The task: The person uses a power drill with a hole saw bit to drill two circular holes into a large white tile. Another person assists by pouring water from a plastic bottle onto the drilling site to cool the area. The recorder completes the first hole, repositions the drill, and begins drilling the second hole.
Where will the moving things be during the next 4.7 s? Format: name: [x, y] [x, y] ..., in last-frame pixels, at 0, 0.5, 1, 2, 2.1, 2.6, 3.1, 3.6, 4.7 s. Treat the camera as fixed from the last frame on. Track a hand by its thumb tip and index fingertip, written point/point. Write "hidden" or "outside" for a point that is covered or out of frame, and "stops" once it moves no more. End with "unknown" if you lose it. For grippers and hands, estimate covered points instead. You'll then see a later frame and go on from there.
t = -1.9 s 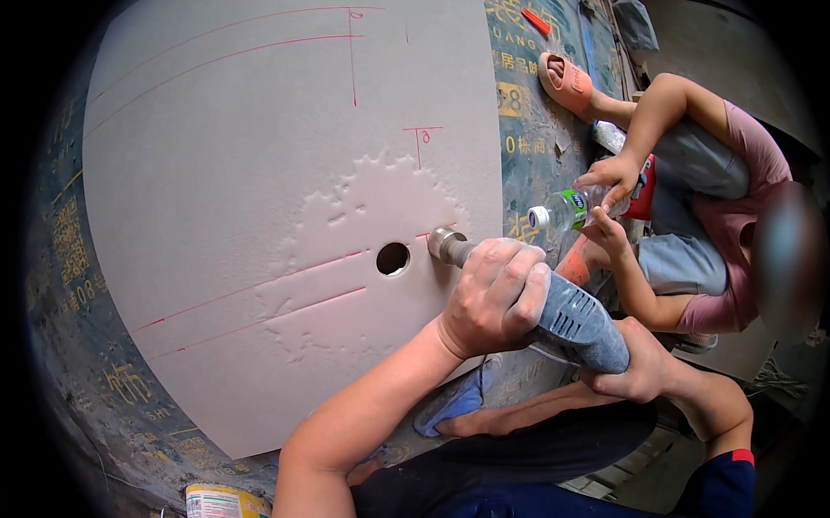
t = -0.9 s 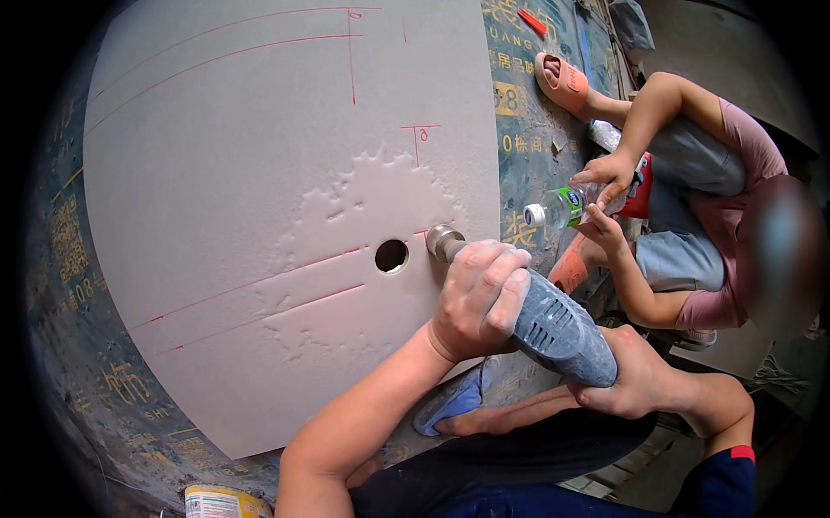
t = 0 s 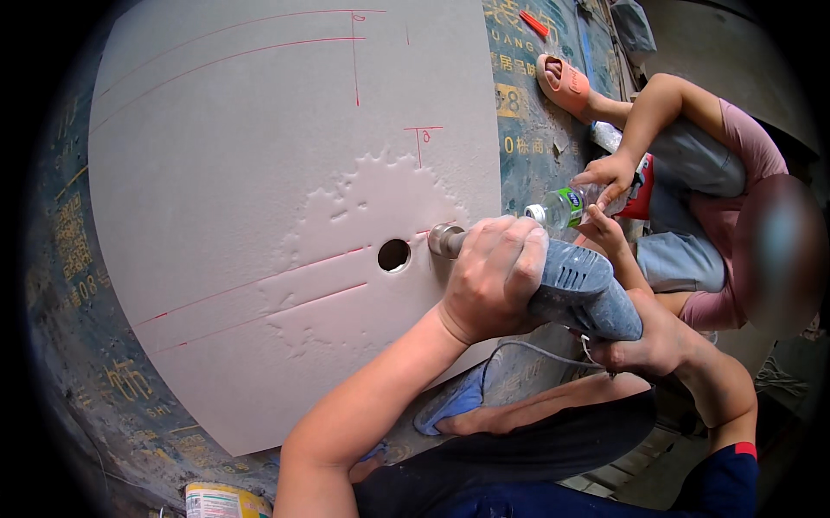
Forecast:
grey-blue power drill with hole saw bit: [559, 278] [563, 288] [562, 301] [536, 315] [537, 310] [549, 281] [565, 268] [573, 275] [544, 316]
left hand: [562, 290]/[546, 235] [556, 285]/[553, 248] [547, 284]/[552, 269] [528, 290]/[519, 277] [531, 290]/[519, 269] [551, 283]/[530, 235] [567, 283]/[552, 224] [563, 282]/[562, 236] [533, 291]/[531, 281]
right hand: [597, 340]/[581, 316] [599, 363]/[585, 348] [591, 373]/[576, 348] [576, 398]/[571, 371] [578, 395]/[574, 368] [596, 362]/[581, 326] [617, 344]/[588, 275] [607, 344]/[598, 217] [578, 392]/[573, 366]

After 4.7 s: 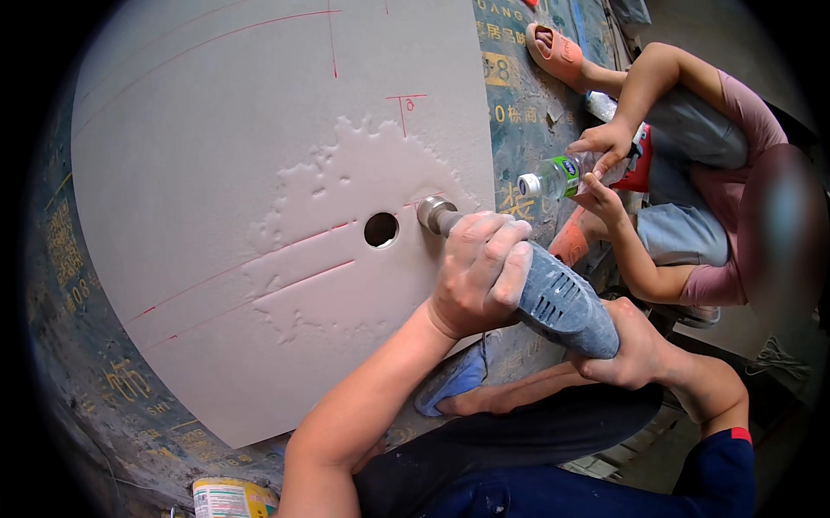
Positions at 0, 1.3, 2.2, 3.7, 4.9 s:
grey-blue power drill with hole saw bit: [542, 289] [548, 241] [567, 240] [543, 278] [541, 270]
left hand: [529, 262]/[526, 251] [563, 250]/[525, 186] [566, 251]/[554, 194] [534, 261]/[527, 240] [536, 255]/[519, 231]
right hand: [581, 370]/[575, 343] [606, 333]/[569, 241] [614, 317]/[597, 186] [586, 359]/[580, 338] [589, 354]/[579, 326]

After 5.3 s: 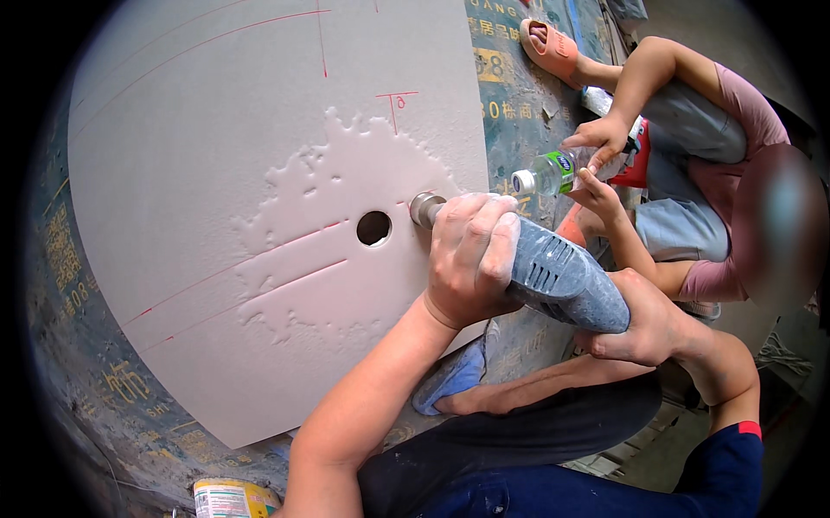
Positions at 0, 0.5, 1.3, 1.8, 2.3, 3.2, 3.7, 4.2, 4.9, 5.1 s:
grey-blue power drill with hole saw bit: [537, 263] [537, 262] [540, 259] [545, 254] [548, 256] [540, 272] [529, 279] [524, 266] [549, 237] [554, 238]
left hand: [537, 254]/[514, 221] [539, 255]/[514, 217] [540, 251]/[517, 211] [543, 247]/[526, 209] [539, 248]/[529, 212] [527, 251]/[522, 234] [527, 259]/[509, 240] [537, 256]/[499, 215] [561, 250]/[530, 180] [567, 253]/[538, 181]
right hand: [585, 347]/[573, 317] [586, 346]/[577, 318] [590, 343]/[577, 316] [594, 336]/[581, 312] [594, 337]/[578, 311] [586, 348]/[573, 322] [577, 360]/[571, 333] [579, 352]/[568, 320] [593, 309]/[569, 270] [595, 305]/[572, 272]

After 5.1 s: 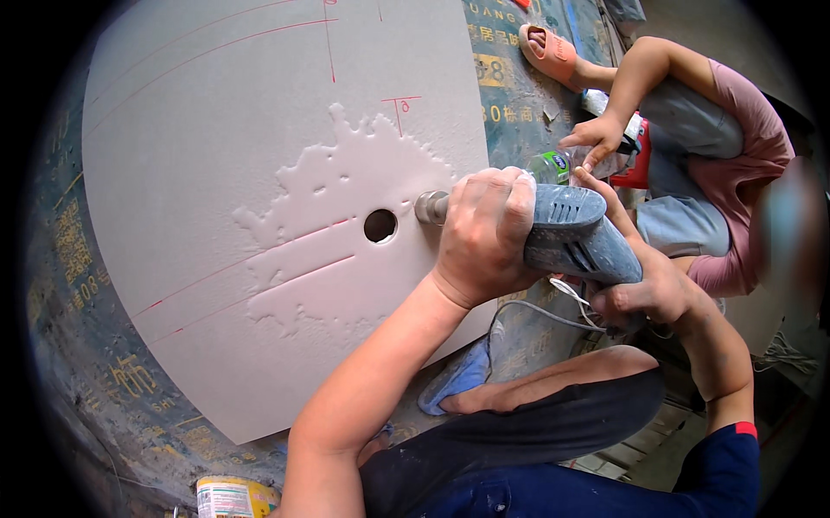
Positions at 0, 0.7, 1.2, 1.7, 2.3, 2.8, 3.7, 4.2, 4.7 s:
grey-blue power drill with hole saw bit: [552, 232] [552, 247] [543, 262] [529, 270] [527, 258] [547, 229] [553, 243] [551, 250] [552, 256]
left hand: [566, 247]/[534, 176] [543, 244]/[538, 207] [535, 249]/[528, 219] [532, 254]/[509, 227] [541, 248]/[505, 209] [560, 249]/[531, 177] [556, 270]/[541, 197] [557, 268]/[544, 204] [554, 268]/[544, 214]
right hand: [594, 296]/[571, 265] [591, 325]/[576, 309] [584, 336]/[573, 311] [577, 348]/[572, 322] [580, 337]/[570, 311] [605, 311]/[580, 188] [586, 322]/[561, 303] [582, 327]/[568, 319] [579, 333]/[558, 310]

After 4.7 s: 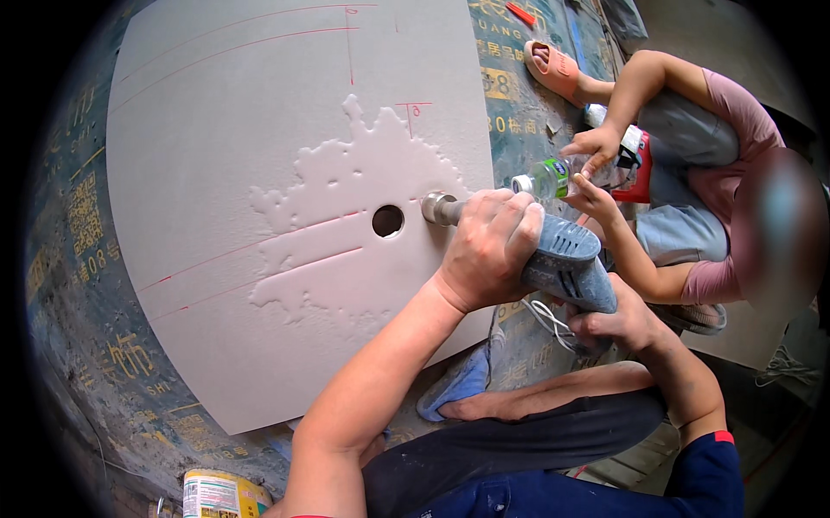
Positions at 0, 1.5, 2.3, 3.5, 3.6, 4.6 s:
grey-blue power drill with hole saw bit: [551, 253] [538, 271] [527, 259] [537, 225] [538, 224] [555, 221]
left hand: [554, 265]/[543, 210] [529, 255]/[528, 229] [533, 254]/[511, 215] [555, 243]/[517, 177] [555, 243]/[518, 176] [547, 239]/[539, 176]
right hand: [579, 327]/[558, 308] [563, 343]/[555, 324] [565, 337]/[557, 313] [590, 298]/[565, 273] [590, 297]/[566, 272] [600, 287]/[583, 193]

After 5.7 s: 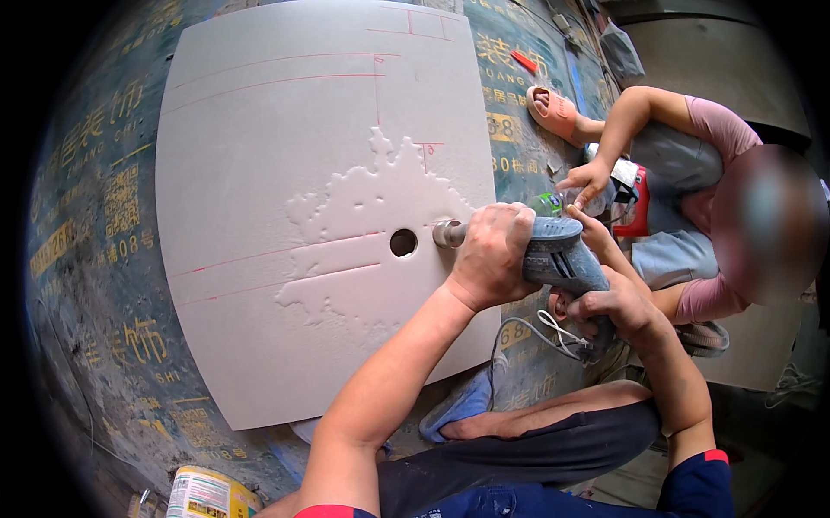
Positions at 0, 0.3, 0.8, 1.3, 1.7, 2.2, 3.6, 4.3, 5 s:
grey-blue power drill with hole saw bit: [546, 251] [538, 251] [532, 244] [533, 240] [535, 240] [535, 238] [604, 285] [623, 308] [598, 361]
left hand: [542, 267]/[533, 213] [548, 274]/[528, 210] [544, 272]/[517, 201] [545, 270]/[518, 197] [549, 267]/[520, 200] [546, 242]/[512, 203] [630, 299]/[637, 265] [623, 327]/[635, 272] [498, 274]/[494, 271]
right hand: [583, 315]/[552, 268] [580, 320]/[551, 279] [578, 311]/[556, 246] [582, 303]/[552, 281] [583, 305]/[555, 250] [589, 290]/[561, 250] [627, 351]/[616, 307] [657, 358]/[650, 343] [624, 388]/[610, 388]

